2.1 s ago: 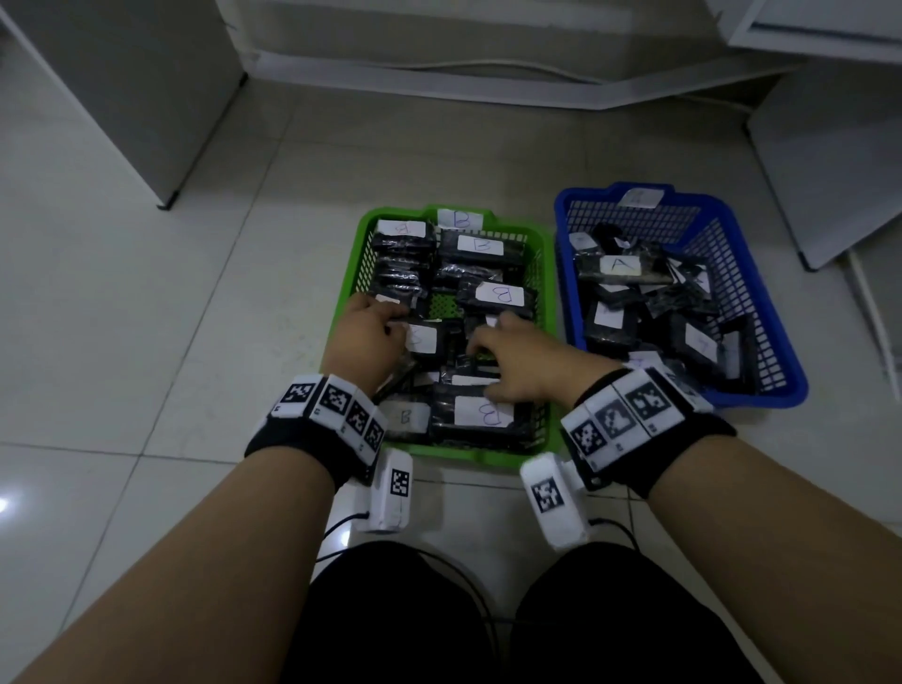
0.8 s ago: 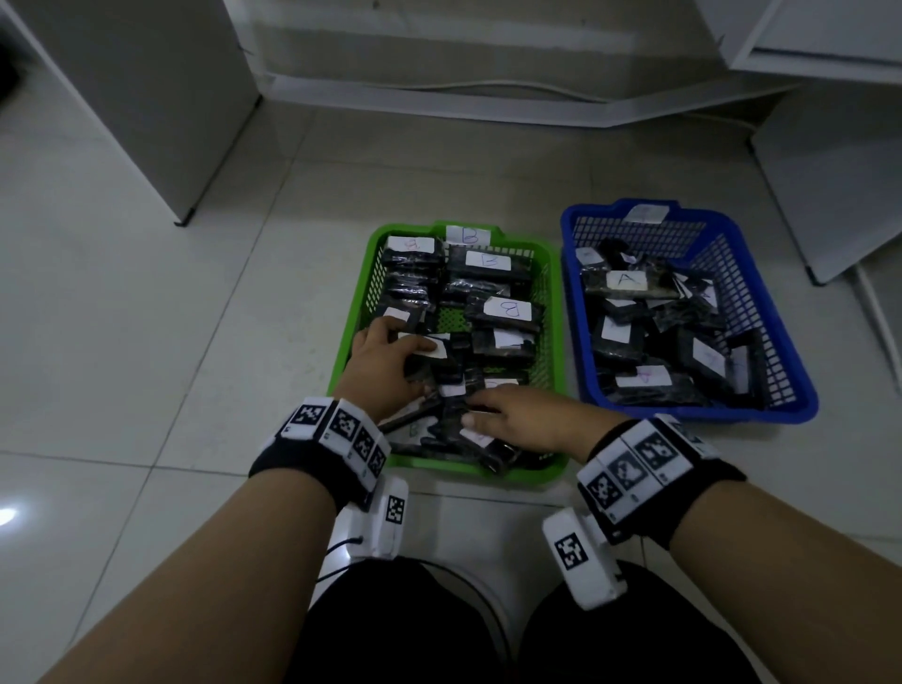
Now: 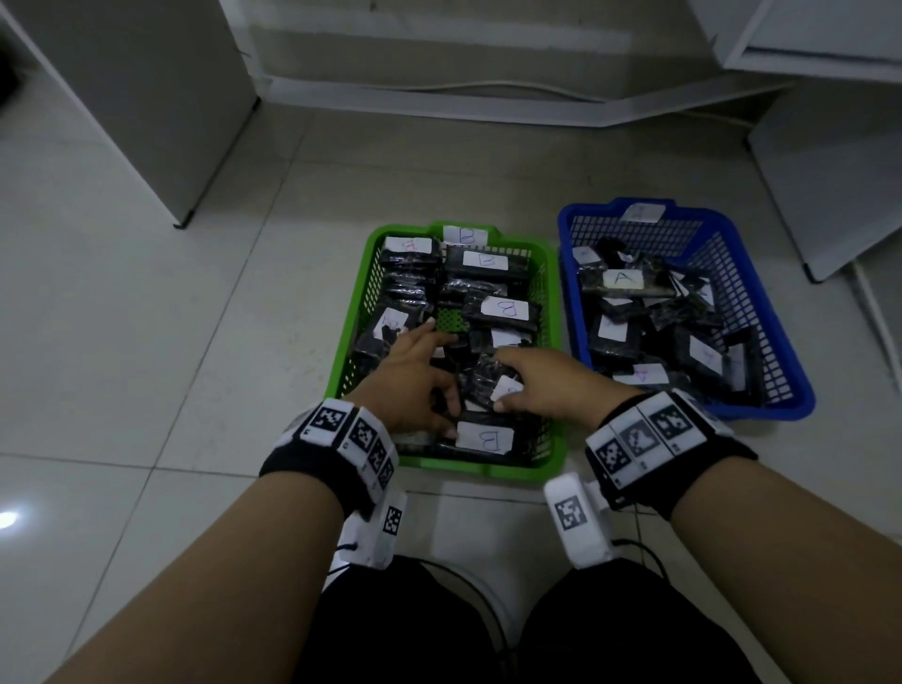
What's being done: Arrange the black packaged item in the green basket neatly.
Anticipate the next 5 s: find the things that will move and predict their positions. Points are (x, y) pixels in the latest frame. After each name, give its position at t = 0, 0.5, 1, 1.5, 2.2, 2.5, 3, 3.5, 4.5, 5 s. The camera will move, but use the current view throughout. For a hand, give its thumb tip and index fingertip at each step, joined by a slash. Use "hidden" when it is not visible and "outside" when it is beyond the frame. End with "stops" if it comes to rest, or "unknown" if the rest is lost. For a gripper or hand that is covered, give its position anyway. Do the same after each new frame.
black packet with small white label: (496, 385) (499, 404) (495, 399) (494, 377) hidden hidden hidden hidden hidden hidden
black packet labelled B: hidden hidden hidden hidden (393, 365) (400, 382) (389, 397) (468, 423) hidden hidden
shiny black packet labelled B: (432, 347) (439, 347) (439, 347) (441, 354) (402, 314) (370, 322) (321, 311) (392, 355) (389, 321) (419, 295)
left hand: (457, 438)/(454, 413) (448, 417)/(449, 405) (449, 401)/(449, 398) (441, 372)/(441, 338) (430, 331)/(404, 307) (372, 339)/(358, 299) (343, 327)/(321, 292) (394, 395)/(398, 339) (381, 356)/(376, 320) (366, 349)/(368, 323)
right hand: (491, 411)/(489, 373) (501, 431)/(488, 391) (484, 397)/(487, 389) (487, 389)/(485, 358) (411, 357)/(412, 346) (406, 366)/(404, 353) (383, 376)/(378, 358) (464, 414)/(453, 398) (399, 336)/(411, 332) (414, 305)/(419, 308)

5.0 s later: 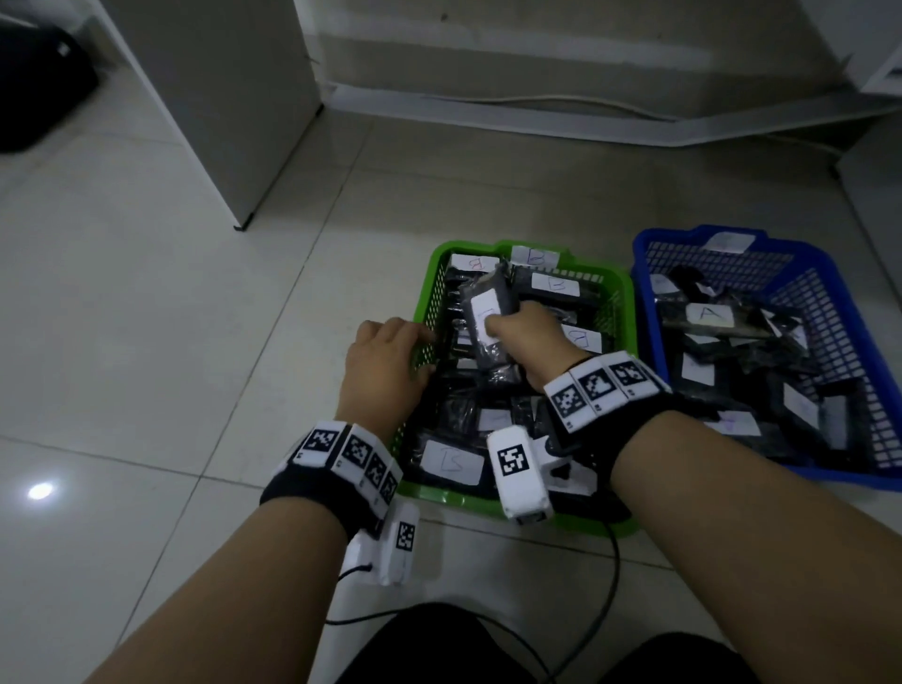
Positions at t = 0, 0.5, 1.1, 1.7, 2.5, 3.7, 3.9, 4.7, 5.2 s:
shiny black packet labelled B: (489, 319) (533, 346) (552, 363) (555, 356) (533, 318) (479, 311) (479, 327) (469, 367) (472, 367)
left hand: (428, 372)/(432, 345) (494, 397)/(481, 360) (502, 396)/(486, 363) (489, 381)/(477, 367) (502, 334)/(490, 330) (453, 287)/(489, 314) (449, 319)/(437, 300) (420, 363)/(421, 309) (416, 367)/(437, 341)
right hand: (482, 329)/(484, 331) (543, 353)/(551, 323) (562, 363)/(568, 350) (564, 358)/(573, 348) (540, 337)/(531, 321) (487, 323)/(483, 301) (491, 337)/(506, 295) (472, 366)/(469, 341) (471, 360)/(458, 324)

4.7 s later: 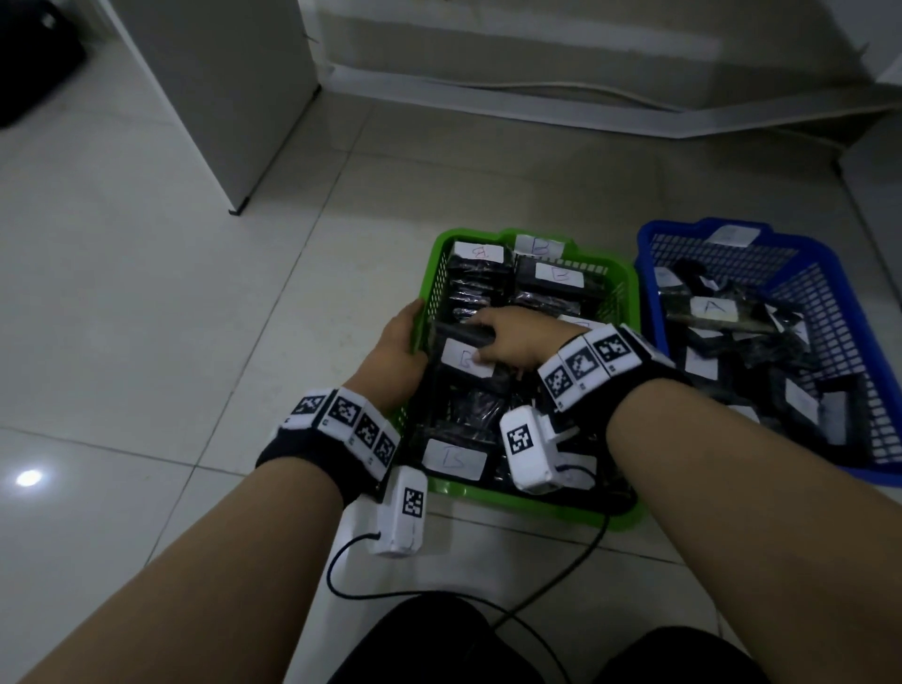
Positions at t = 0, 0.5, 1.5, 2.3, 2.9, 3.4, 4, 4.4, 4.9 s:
shiny black packet labelled B: (469, 358) (472, 358) (499, 357) (478, 356) (463, 355) (463, 355) (463, 355) (463, 355) (464, 362)
black packet labelled B: hidden hidden (567, 355) (562, 334) (510, 313) (477, 336) (476, 338) (476, 338) (483, 336)
crinkled black packet with white label: hidden hidden hidden hidden hidden hidden (478, 405) (478, 406) (521, 405)
left hand: (421, 353)/(423, 298) (417, 358)/(438, 331) (481, 387)/(505, 349) (503, 379)/(506, 321) (474, 361)/(463, 280) (446, 341)/(451, 296) (453, 423)/(453, 401) (451, 430)/(452, 417) (458, 373)/(454, 342)
right hand: (474, 357)/(471, 331) (473, 351)/(460, 314) (560, 383)/(555, 331) (568, 344)/(573, 316) (526, 347)/(514, 303) (501, 383)/(496, 315) (498, 398)/(493, 386) (494, 390)/(490, 372) (578, 419)/(581, 398)

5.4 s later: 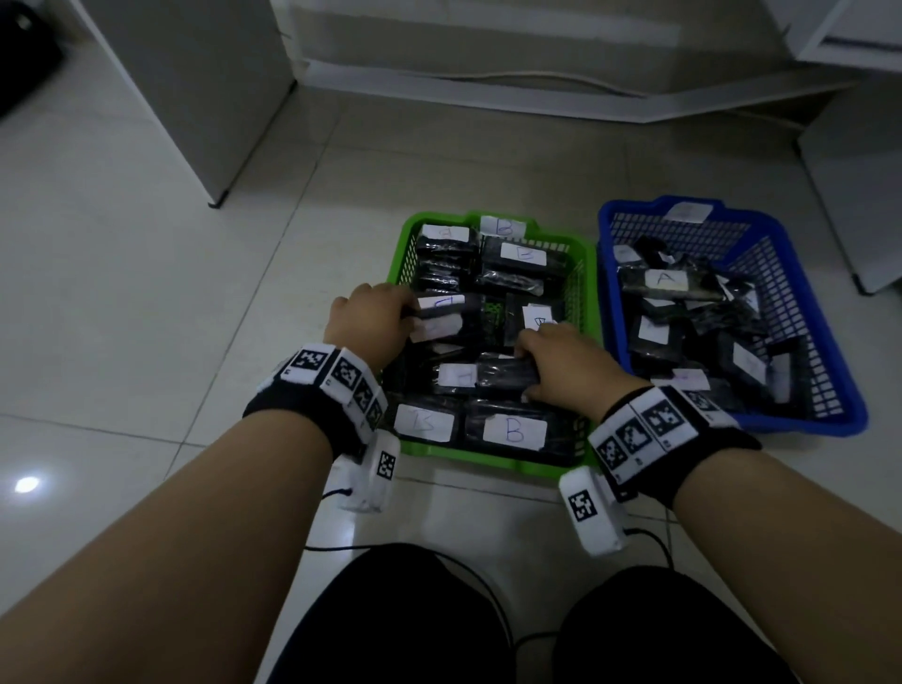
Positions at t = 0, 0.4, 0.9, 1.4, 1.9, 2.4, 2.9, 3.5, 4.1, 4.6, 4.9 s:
black packet labelled B: (513, 430) (471, 391) (450, 383) (395, 380) (383, 346) (367, 320) (336, 293) (331, 307) (304, 302) (359, 368) (394, 396)
black packet with faint B label: (424, 422) (424, 422) (424, 422) (424, 422) (424, 422) (424, 422) (424, 422) (409, 408) (428, 357) (435, 371) hidden
crinkled black packet with white label: (479, 375) hidden hidden hidden (432, 361) (427, 377) (408, 356) (525, 360) stops
black packet with large B label: hidden (509, 433) (509, 433) (509, 433) (509, 433) (509, 433) (509, 433) (509, 433) (509, 433) (509, 433) (465, 429)
left hand: (417, 316)/(415, 308) (428, 381)/(435, 369) (371, 357)/(381, 327) (368, 366)/(373, 328) (388, 362)/(383, 322) (372, 325)/(362, 311) (332, 283)/(314, 267) (339, 290)/(325, 273) (316, 276)/(310, 256) (386, 321)/(376, 305) (411, 371)/(424, 342)
right hand: (516, 393)/(515, 345) (486, 376)/(478, 369) (467, 379)/(455, 375) (402, 351)/(401, 355) (424, 350)/(439, 321) (421, 367)/(418, 343) (411, 351)/(399, 327) (408, 413)/(404, 368) (420, 341)/(439, 314) (437, 364)/(441, 349) (463, 427)/(462, 406)

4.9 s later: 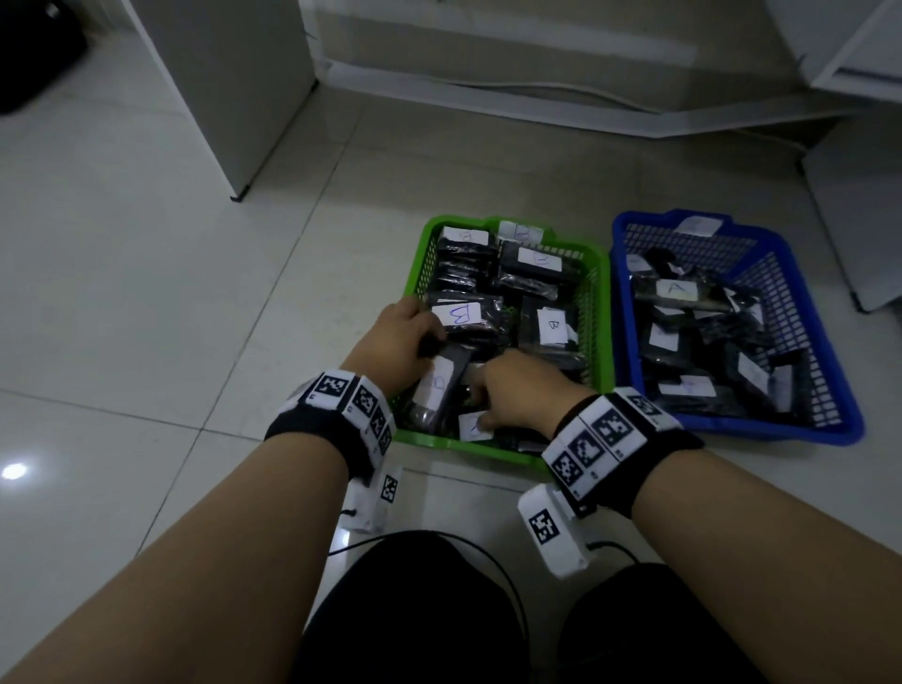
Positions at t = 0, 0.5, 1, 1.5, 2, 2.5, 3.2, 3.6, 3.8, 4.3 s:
crinkled black packet with white label: (538, 361) (538, 361) (538, 361) (513, 368) (529, 365) (524, 391) (531, 379) stops
black packet with large B label: (479, 426) (521, 371) (526, 431) (530, 436) (530, 436) (530, 436) (530, 436) (529, 434) (517, 412) (437, 376)
left hand: (430, 368)/(443, 340) (453, 369)/(464, 357) (467, 376)/(488, 359) (469, 366)/(482, 337) (436, 366)/(459, 343) (460, 384)/(477, 350) (457, 390)/(474, 374) (497, 429)/(490, 408) (489, 399)/(489, 377) (419, 371)/(441, 356)
right hand: (481, 423)/(480, 403) (536, 368)/(516, 354) (532, 431)/(509, 396) (532, 386)/(529, 359) (548, 355)/(530, 348) (534, 391)/(533, 361) (545, 372)/(536, 363) (544, 452)/(546, 411) (529, 425)/(531, 389) (440, 394)/(452, 386)

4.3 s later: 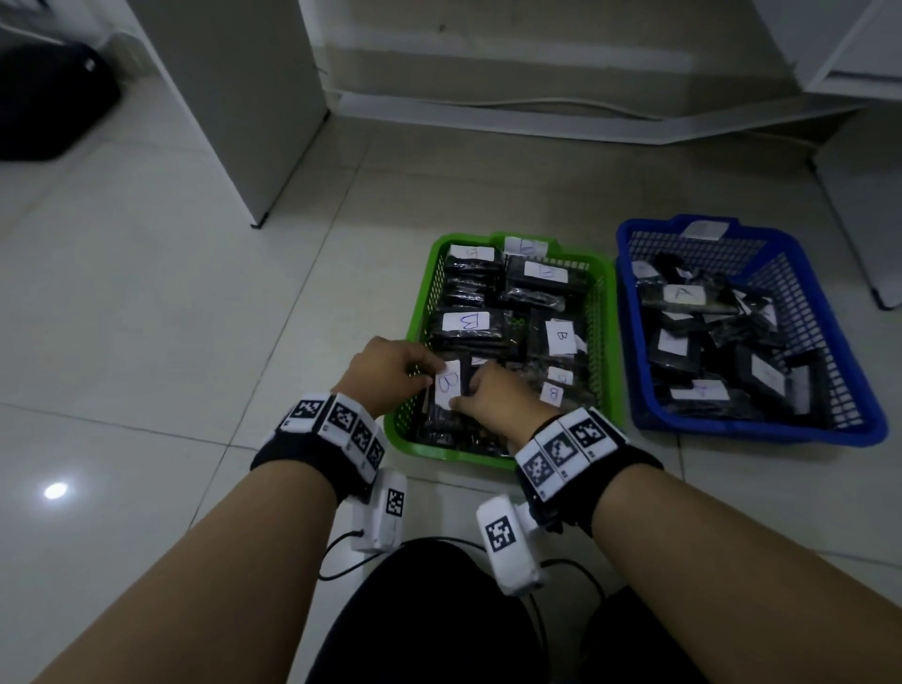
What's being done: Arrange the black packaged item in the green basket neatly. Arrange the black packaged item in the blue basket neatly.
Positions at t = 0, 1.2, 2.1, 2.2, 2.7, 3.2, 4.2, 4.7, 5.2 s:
black packet with large B label: (448, 388) (481, 391) (485, 383) stops
black packet labelled A: (700, 394) (700, 394) (700, 394) (700, 394) (700, 394) (704, 423) hidden hidden hidden
black packet labelled A: (765, 377) (765, 377) (765, 377) (765, 377) (765, 377) (758, 402) (735, 430) (731, 428) (738, 431)
black packet with white label: (672, 346) (672, 346) (672, 346) (672, 346) (672, 346) (679, 369) (682, 367) (684, 362) (671, 359)
left hand: (430, 383)/(451, 368) (458, 437)/(487, 402) (531, 465)/(527, 439) (573, 434)/(557, 425) (703, 431)/(698, 432) (702, 427)/(710, 396) (690, 383)/(693, 364) (696, 393)/(714, 382) (694, 370)/(693, 346)
right hand: (451, 405)/(463, 396) (574, 400)/(549, 381) (625, 404)/(611, 382) (665, 401)/(648, 391) (778, 430)/(768, 442) (770, 421)/(765, 385) (728, 429)/(703, 397) (722, 424)/(698, 399) (728, 348)/(747, 336)

